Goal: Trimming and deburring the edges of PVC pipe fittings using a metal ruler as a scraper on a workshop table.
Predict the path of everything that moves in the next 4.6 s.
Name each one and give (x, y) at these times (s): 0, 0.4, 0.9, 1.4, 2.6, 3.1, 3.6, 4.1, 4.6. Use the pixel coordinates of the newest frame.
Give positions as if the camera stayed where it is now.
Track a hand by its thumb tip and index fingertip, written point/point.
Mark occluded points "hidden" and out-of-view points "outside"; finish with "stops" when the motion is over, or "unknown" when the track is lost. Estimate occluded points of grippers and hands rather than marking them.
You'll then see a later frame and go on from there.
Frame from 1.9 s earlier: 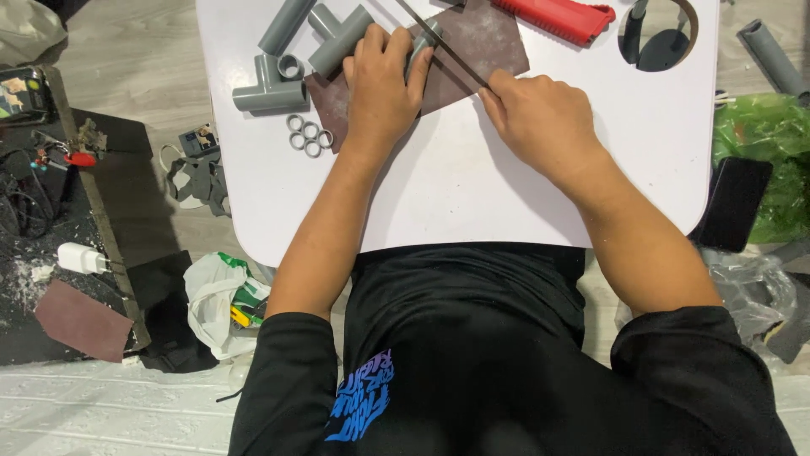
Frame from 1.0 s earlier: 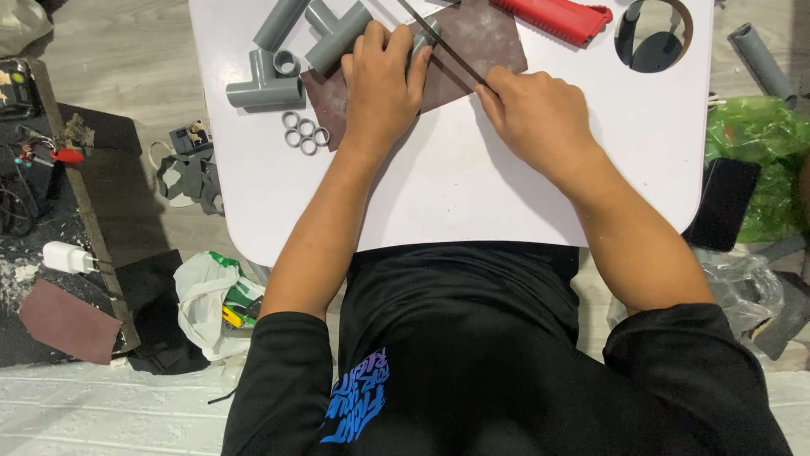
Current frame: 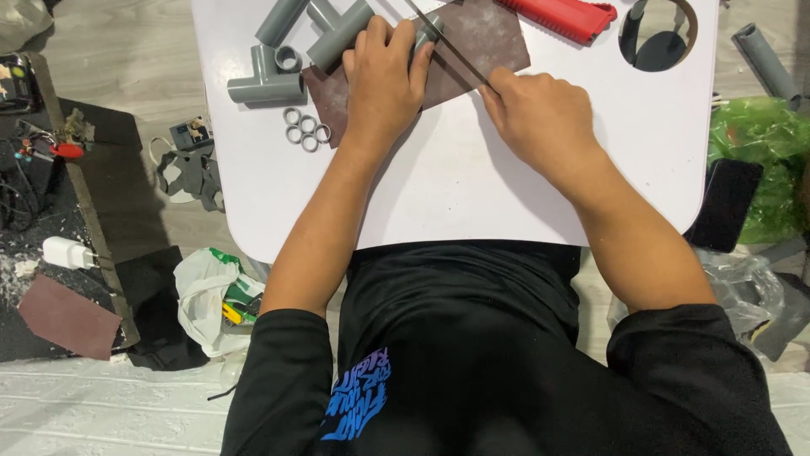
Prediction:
right hand: (487, 89)/(512, 99) (497, 95)/(520, 105) (501, 95)/(524, 105) (495, 80)/(522, 95) (486, 90)/(510, 105) (488, 82)/(515, 98) (484, 82)/(510, 96) (481, 74)/(506, 89) (479, 75)/(504, 85)

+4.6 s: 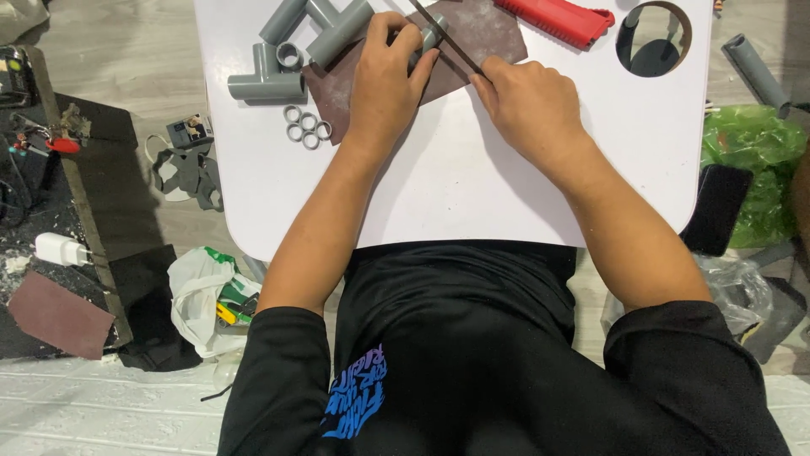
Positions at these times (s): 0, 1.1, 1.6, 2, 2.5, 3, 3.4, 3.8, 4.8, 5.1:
right hand: (478, 78)/(503, 88) (496, 72)/(499, 108) (498, 74)/(504, 116) (498, 81)/(515, 113) (493, 91)/(507, 101) (492, 88)/(513, 95) (491, 91)/(512, 94) (488, 87)/(512, 91) (496, 85)/(517, 88) (487, 84)/(513, 89)

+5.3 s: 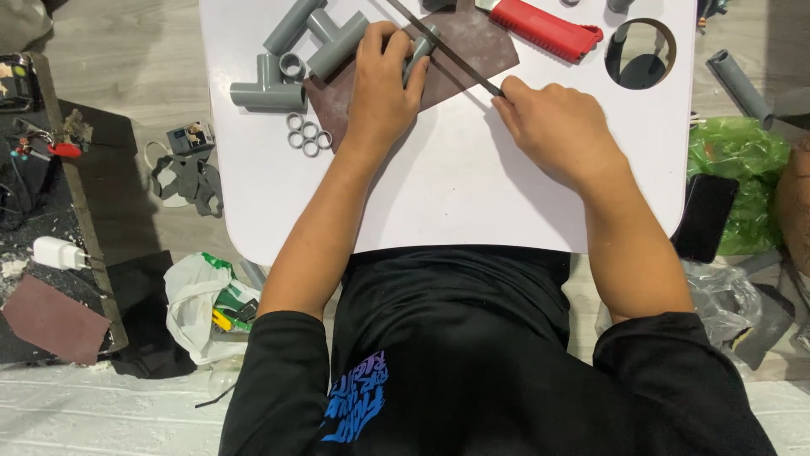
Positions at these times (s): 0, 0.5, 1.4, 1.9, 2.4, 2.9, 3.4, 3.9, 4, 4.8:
small hand saw with black handle: (471, 72) (473, 72) (469, 68) (473, 70) (474, 72) (466, 69) stops
right hand: (500, 103)/(524, 106) (504, 102)/(525, 108) (500, 98)/(515, 104) (506, 101)/(518, 105) (507, 100)/(517, 105) (498, 101)/(512, 103) (490, 96)/(503, 96) (488, 96)/(506, 103) (489, 98)/(508, 105) (493, 97)/(515, 105)

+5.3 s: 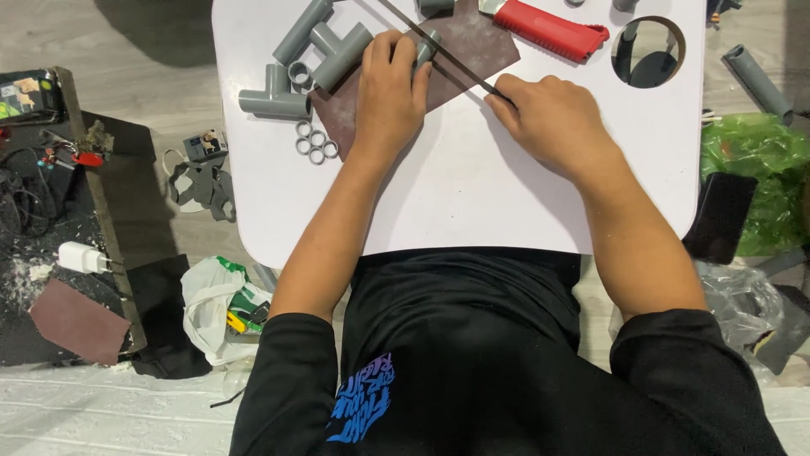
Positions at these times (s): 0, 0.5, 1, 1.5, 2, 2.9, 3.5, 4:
small hand saw with black handle: (463, 68) (470, 75) (481, 76) (477, 77) (471, 74) (478, 74) (474, 73) (480, 75)
right hand: (494, 100)/(513, 106) (500, 105)/(518, 112) (515, 104)/(529, 110) (509, 108)/(530, 113) (504, 108)/(528, 109) (508, 105)/(536, 109) (507, 104)/(533, 111) (514, 105)/(536, 117)

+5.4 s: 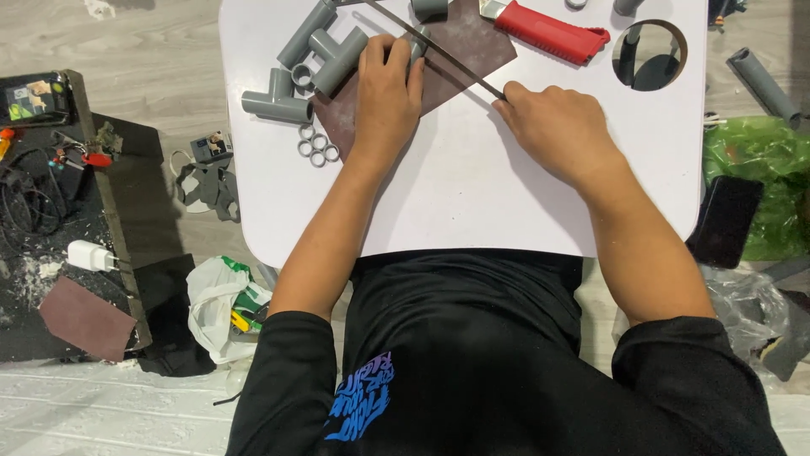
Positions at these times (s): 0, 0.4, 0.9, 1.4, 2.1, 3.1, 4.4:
small hand saw with black handle: (471, 75) (471, 76) (490, 75) (488, 59) (464, 61) (445, 53) (445, 53)
narrow gray PVC pipe piece: (416, 49) (416, 49) (417, 51) (412, 47) (406, 52) (420, 69) (416, 67)
short gray PVC pipe piece: (626, 6) (626, 6) (626, 6) (626, 6) (626, 6) (509, 54) (453, 92)
right hand: (499, 106)/(528, 110) (503, 107)/(530, 113) (531, 102)/(558, 115) (532, 92)/(562, 99) (482, 101)/(510, 89) (494, 67)/(500, 27) (443, 114)/(448, 78)

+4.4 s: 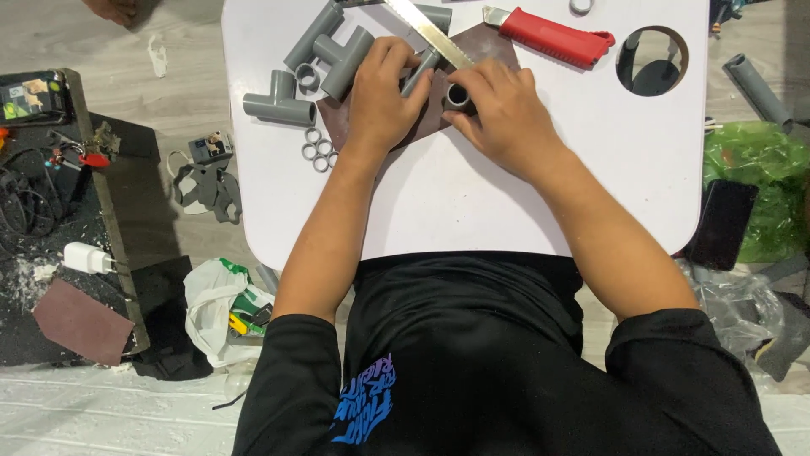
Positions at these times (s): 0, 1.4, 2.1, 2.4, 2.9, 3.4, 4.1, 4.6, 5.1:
short gray PVC pipe piece: (458, 96) (472, 87) (475, 82) (469, 80) (455, 101) (456, 90) (456, 92) (462, 90) (461, 87)
right hand: (448, 118)/(453, 82) (460, 101)/(474, 80) (463, 93)/(475, 71) (458, 96)/(472, 72) (444, 116)/(459, 95) (451, 105)/(456, 78) (450, 104)/(456, 81) (450, 104)/(464, 90) (447, 100)/(465, 75)

